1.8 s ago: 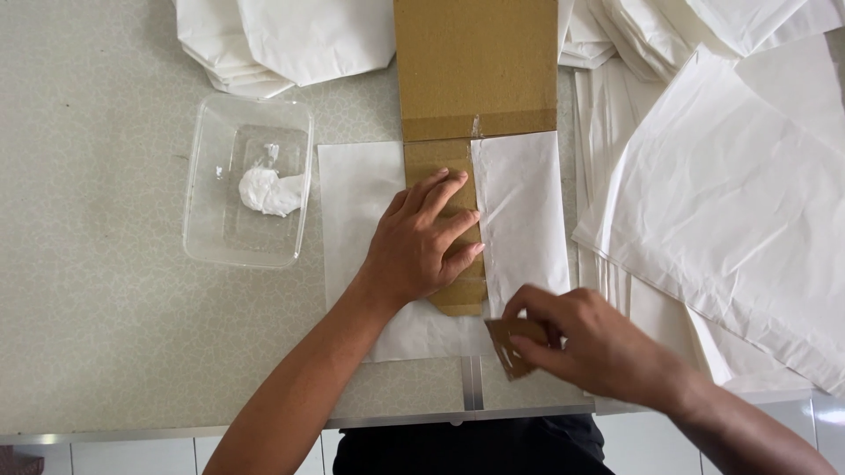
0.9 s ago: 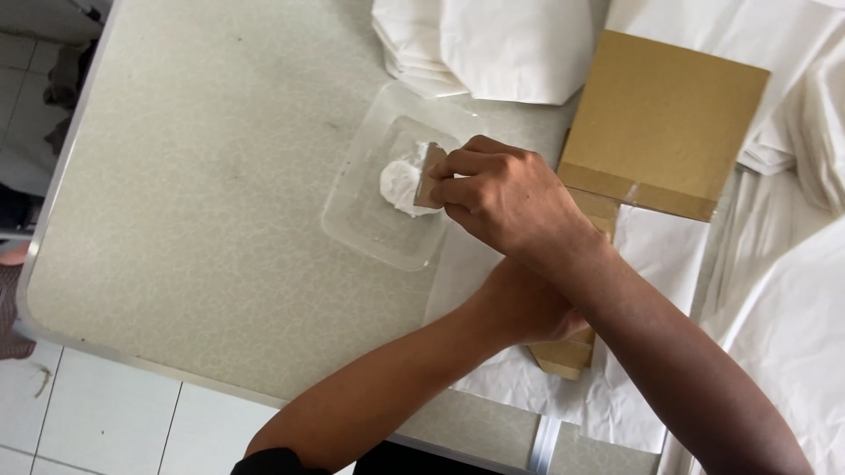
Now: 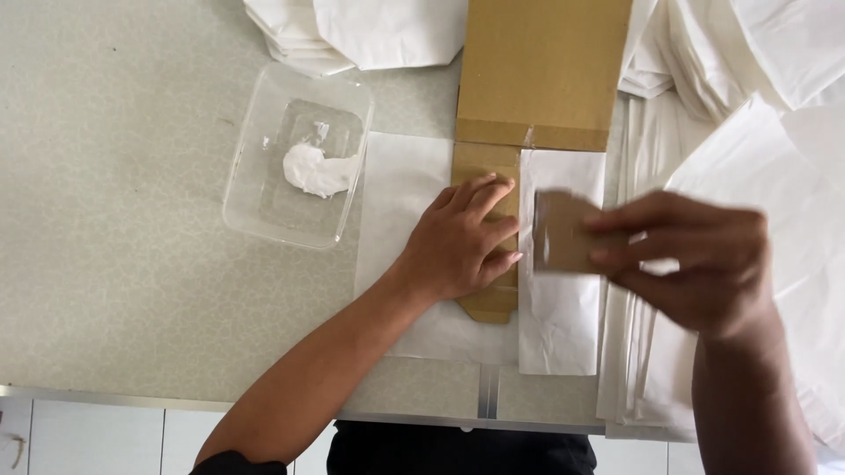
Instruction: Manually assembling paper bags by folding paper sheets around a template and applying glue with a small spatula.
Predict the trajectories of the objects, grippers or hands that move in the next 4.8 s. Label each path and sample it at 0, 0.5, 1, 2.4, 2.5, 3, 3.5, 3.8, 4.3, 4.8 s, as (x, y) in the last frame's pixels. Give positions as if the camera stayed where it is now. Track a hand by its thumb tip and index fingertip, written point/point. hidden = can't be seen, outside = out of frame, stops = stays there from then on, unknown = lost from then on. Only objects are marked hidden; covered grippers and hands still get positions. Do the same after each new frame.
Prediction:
small brown glue spatula: (568, 234) (545, 326) (546, 359) (553, 349) (558, 336) (540, 381) (401, 181) (337, 158) (333, 116) (302, 80)
right hand: (600, 270)/(605, 257) (556, 352)/(566, 354) (561, 379)/(578, 394) (577, 358)/(584, 343) (573, 335)/(587, 333) (548, 378)/(582, 379) (421, 202)/(415, 184) (352, 164)/(338, 164) (353, 90)/(342, 117) (338, 72)/(285, 80)

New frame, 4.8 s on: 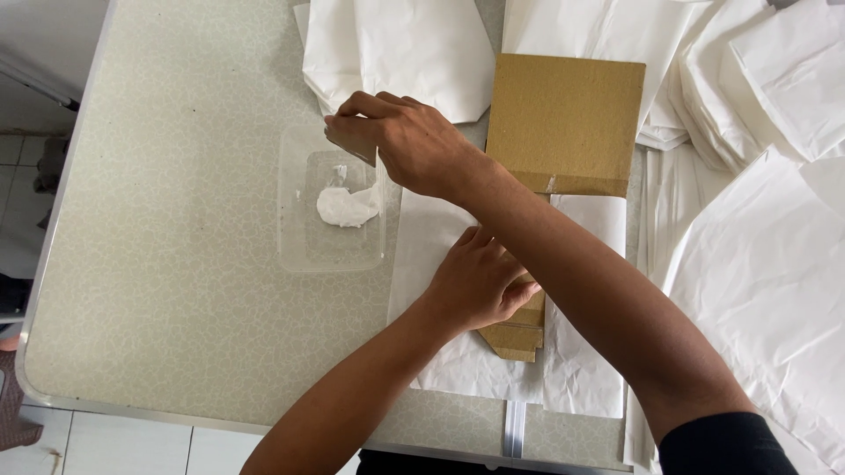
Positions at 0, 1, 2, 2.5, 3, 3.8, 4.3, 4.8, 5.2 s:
white paper sheet: (554, 310) (554, 310) (556, 304) (571, 307) (566, 307) (557, 306) (553, 298) stops
left hand: (534, 284)/(536, 262) (533, 277)/(539, 250) (464, 217)/(436, 181) (475, 214)/(466, 180) (547, 243)/(527, 203) (550, 294)/(564, 253) (554, 315)/(563, 231) (563, 323)/(551, 208) (559, 323)/(546, 205)
right hand: (384, 132)/(339, 138) (568, 240)/(579, 160) (548, 241)/(590, 159) (548, 239)/(590, 157) (549, 240)/(591, 158) (566, 215)/(593, 159) (562, 212)/(591, 158) (573, 239)/(568, 215) (562, 253)/(552, 217)

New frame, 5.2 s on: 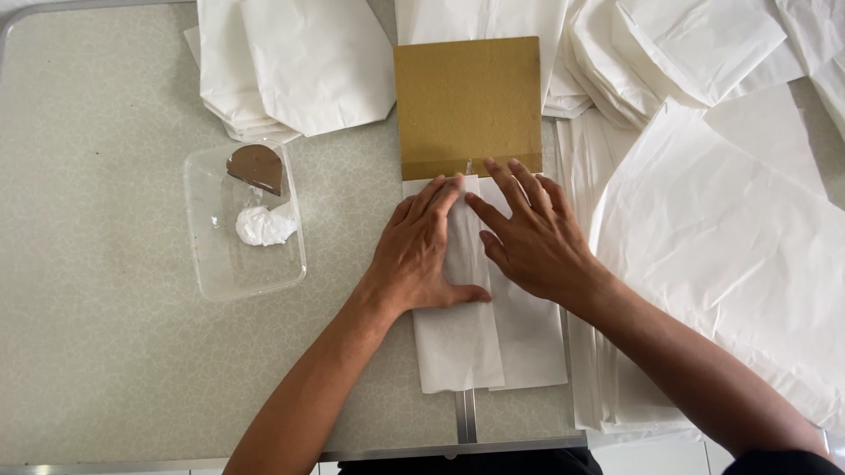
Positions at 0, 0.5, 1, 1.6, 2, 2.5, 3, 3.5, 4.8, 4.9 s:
left hand: (491, 302)/(459, 189) (466, 259)/(465, 198) (478, 274)/(464, 194) (491, 308)/(464, 191) (482, 306)/(464, 192) (490, 305)/(464, 192) (486, 280)/(465, 191) (480, 280)/(464, 191) stops
right hand: (484, 234)/(470, 200) (494, 262)/(476, 228) (490, 399)/(480, 341) (492, 369)/(477, 326) (464, 382)/(458, 380) (479, 350)/(477, 316) (490, 353)/(485, 296) (495, 378)/(500, 353) (479, 383)/(481, 325) (481, 358)/(482, 314)

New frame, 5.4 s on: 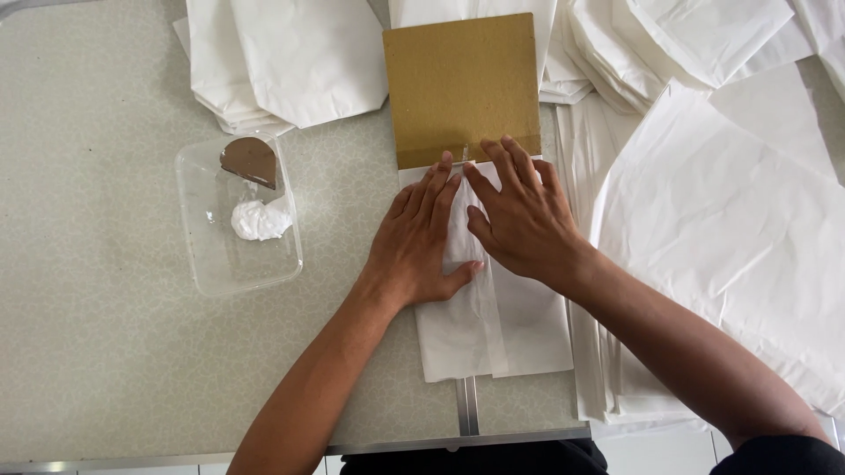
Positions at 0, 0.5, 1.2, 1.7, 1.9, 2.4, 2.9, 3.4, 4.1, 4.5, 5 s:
brown cardboard template: (467, 144) (467, 144) (467, 144) (467, 144) (467, 144) (467, 144) (467, 144) (467, 144) (484, 159) (517, 211) (483, 296)
white paper sheet: (485, 269) (485, 269) (485, 269) (485, 269) (485, 269) (485, 269) (485, 269) (485, 269) (512, 293) (625, 258) (536, 151)
finished white paper bag: (465, 9) (465, 9) (465, 9) (465, 9) (465, 9) (465, 9) (465, 9) (465, 9) (296, 82) (169, 136) outside
left hand: (478, 267)/(457, 179) (473, 256)/(457, 178) (468, 254)/(457, 176) (473, 253)/(463, 184) (474, 255)/(468, 201) (479, 382)/(473, 296) (481, 388)/(475, 308) (453, 219)/(408, 192) (417, 234)/(413, 210) (520, 357)/(482, 401) (560, 454)/(552, 392)
right hand: (473, 210)/(469, 171) (492, 284)/(487, 243) (477, 222)/(472, 191) (483, 216)/(484, 162) (486, 249)/(484, 203) (512, 362)/(492, 336) (498, 366)/(490, 335) (521, 266)/(569, 213) (554, 218)/(568, 220) (649, 131)/(659, 158) (420, 247)/(452, 214)

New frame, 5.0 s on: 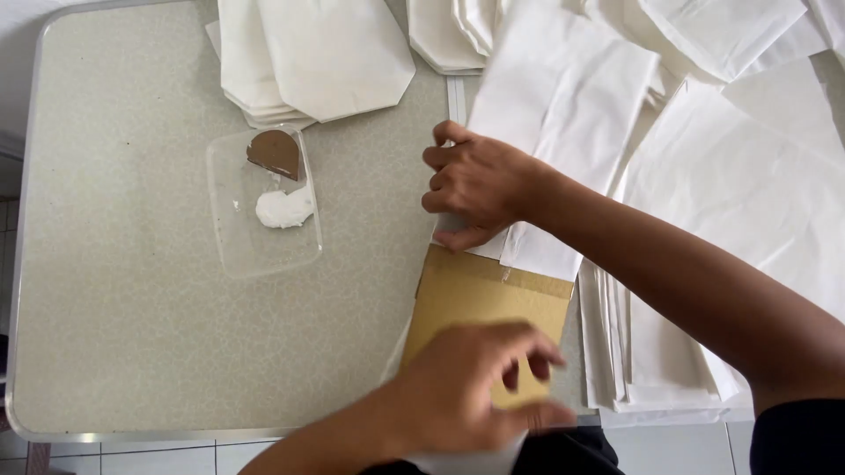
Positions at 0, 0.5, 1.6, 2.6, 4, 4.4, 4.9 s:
brown cardboard template: (496, 282) (494, 305) (470, 296) (456, 294) stops
white paper sheet: (549, 142) (491, 188) (483, 180) (481, 211) (481, 211) (472, 209) (473, 209)
finished white paper bag: (462, 455) (411, 432) (411, 432) (529, 70) outside stops
left hand: (569, 422)/(562, 370) (515, 322)/(524, 274) (394, 396)/(386, 328) (444, 173)/(426, 144) (522, 304)/(495, 239) stops
right hand: (436, 236)/(467, 204) (466, 115)/(461, 71) (485, 155)/(486, 102) outside/(627, 3) (469, 126)/(476, 108) (460, 119)/(484, 127) (444, 98)/(474, 124)

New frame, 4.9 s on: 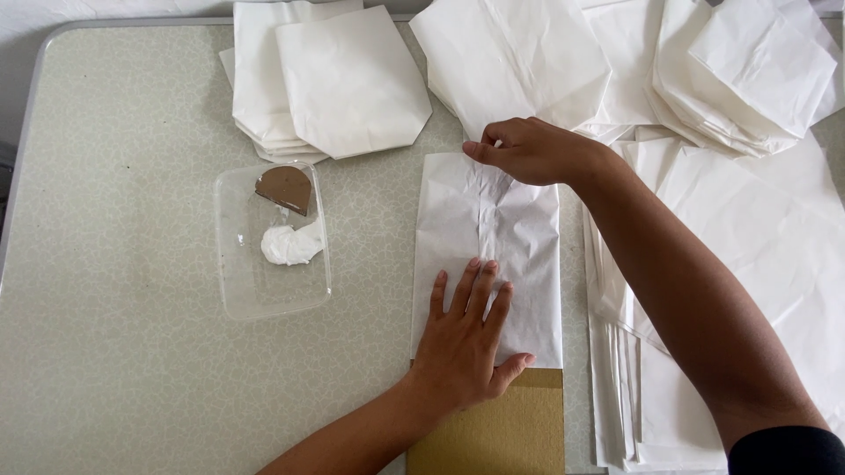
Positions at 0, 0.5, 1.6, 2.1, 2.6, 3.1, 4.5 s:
left hand: (533, 359)/(507, 286) (533, 358)/(507, 285) (531, 352)/(507, 282) (484, 278)/(462, 250) (466, 271)/(423, 220) (461, 264)/(422, 218) (472, 233)/(445, 191)
right hand: (463, 144)/(490, 169) (461, 143)/(507, 168) (453, 197)/(485, 216) (490, 203)/(475, 170) (496, 219)/(485, 123) (549, 224)/(550, 125) (456, 226)/(492, 222)

